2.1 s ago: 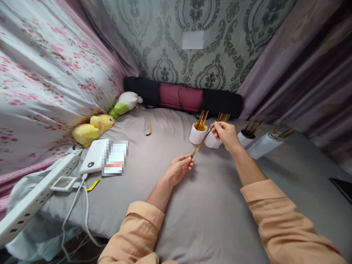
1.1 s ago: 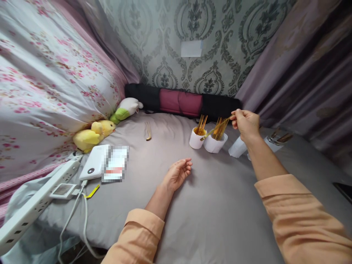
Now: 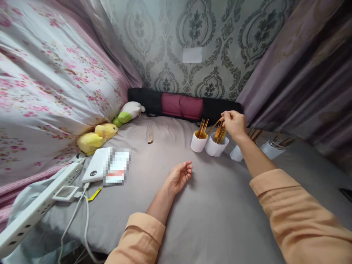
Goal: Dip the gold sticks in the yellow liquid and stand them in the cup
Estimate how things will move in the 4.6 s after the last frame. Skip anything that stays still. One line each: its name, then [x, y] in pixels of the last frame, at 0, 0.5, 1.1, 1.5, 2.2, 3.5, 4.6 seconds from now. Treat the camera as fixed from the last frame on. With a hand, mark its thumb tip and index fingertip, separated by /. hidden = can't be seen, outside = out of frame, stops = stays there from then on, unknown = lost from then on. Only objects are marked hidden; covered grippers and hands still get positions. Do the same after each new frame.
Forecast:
gold stick with a small spoon tip: [213, 127] [209, 130] [206, 131] [205, 132] [205, 132] [205, 131] hidden
right hand: [224, 111]/[221, 115] [215, 115]/[213, 119] [212, 120]/[209, 123] [210, 121]/[208, 123] [210, 122]/[207, 124] [211, 124]/[208, 126] [213, 128]/[210, 132]

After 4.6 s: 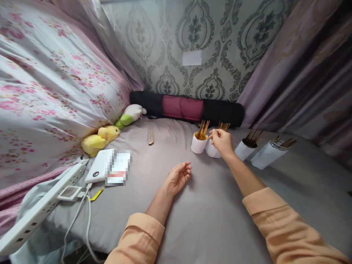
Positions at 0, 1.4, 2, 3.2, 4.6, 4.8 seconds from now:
left hand: [187, 164]/[189, 163] [186, 164]/[188, 162] [183, 159]/[182, 158] [156, 142]/[156, 141] [154, 144]/[154, 143] [153, 144]/[154, 143]
right hand: [213, 129]/[209, 133] [197, 155]/[194, 162] [197, 156]/[194, 163] stops

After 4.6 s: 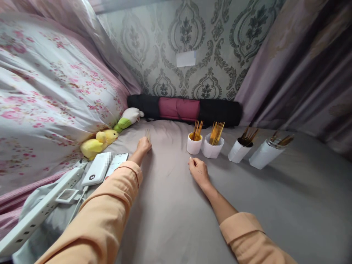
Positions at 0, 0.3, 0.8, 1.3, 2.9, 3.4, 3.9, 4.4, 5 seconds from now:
gold stick with a small spoon tip: [149, 136] [149, 136] [149, 136] [149, 136] [150, 137] [150, 138] [152, 138] [155, 141] [159, 142]
left hand: [150, 146]/[151, 145] [149, 146]/[150, 145] [148, 146]/[150, 144] [148, 146]/[150, 144] [149, 146]/[150, 145] [151, 142]/[150, 142] [154, 142]/[153, 141] [158, 145]/[159, 144] [165, 149]/[164, 147]

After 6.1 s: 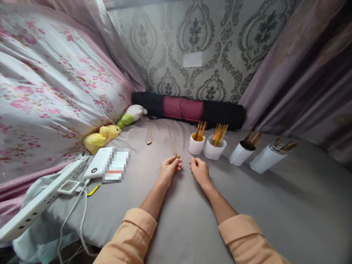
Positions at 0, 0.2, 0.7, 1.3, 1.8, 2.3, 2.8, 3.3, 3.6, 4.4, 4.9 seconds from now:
gold stick with a small spoon tip: [174, 146] [175, 147] [179, 145] [187, 151] [192, 158] [192, 158] [193, 158] [196, 154] stops
left hand: [180, 159]/[180, 157] [181, 160]/[182, 158] [181, 162]/[183, 159] [182, 166]/[187, 161] [182, 169]/[188, 162] [181, 170]/[188, 164] [183, 168]/[188, 165] [185, 168]/[188, 165] [186, 170]/[189, 166] [188, 170]/[190, 167] [189, 173]/[191, 168]
right hand: [192, 158]/[190, 164] [192, 158]/[189, 163] [192, 158]/[189, 161] [192, 157]/[189, 156] [193, 158]/[190, 155] [192, 158]/[190, 156] [192, 157]/[190, 156] [193, 157]/[190, 157] [194, 156]/[191, 157] stops

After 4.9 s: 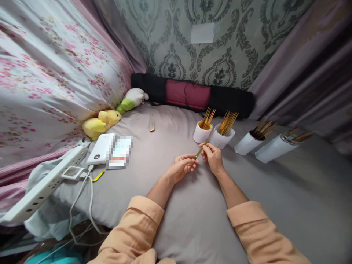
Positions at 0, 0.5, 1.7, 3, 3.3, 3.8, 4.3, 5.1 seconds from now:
gold stick with a small spoon tip: [204, 144] [206, 143] [208, 142] [213, 136] [219, 129] [228, 115] [223, 114] [215, 119]
right hand: [204, 146]/[200, 147] [205, 145]/[201, 146] [221, 125]/[217, 128] [231, 114]/[227, 121] [241, 107]/[236, 114] [251, 95]/[244, 103] [242, 94]/[237, 100] [225, 103]/[222, 108]

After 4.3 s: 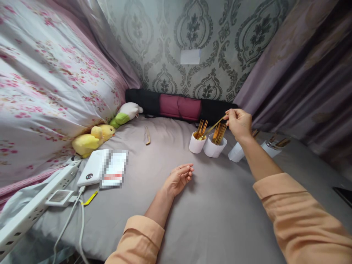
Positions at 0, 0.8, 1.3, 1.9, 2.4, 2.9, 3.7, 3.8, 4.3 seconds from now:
gold stick with a small spoon tip: [215, 125] [208, 130] [205, 131] [204, 132] [204, 132] [204, 132] hidden hidden hidden
right hand: [229, 108]/[225, 113] [215, 116]/[213, 120] [211, 120]/[209, 123] [211, 123]/[208, 125] [210, 123]/[207, 126] [210, 124]/[207, 127] [214, 124]/[211, 125] [215, 124]/[211, 126] [214, 128]/[210, 133]

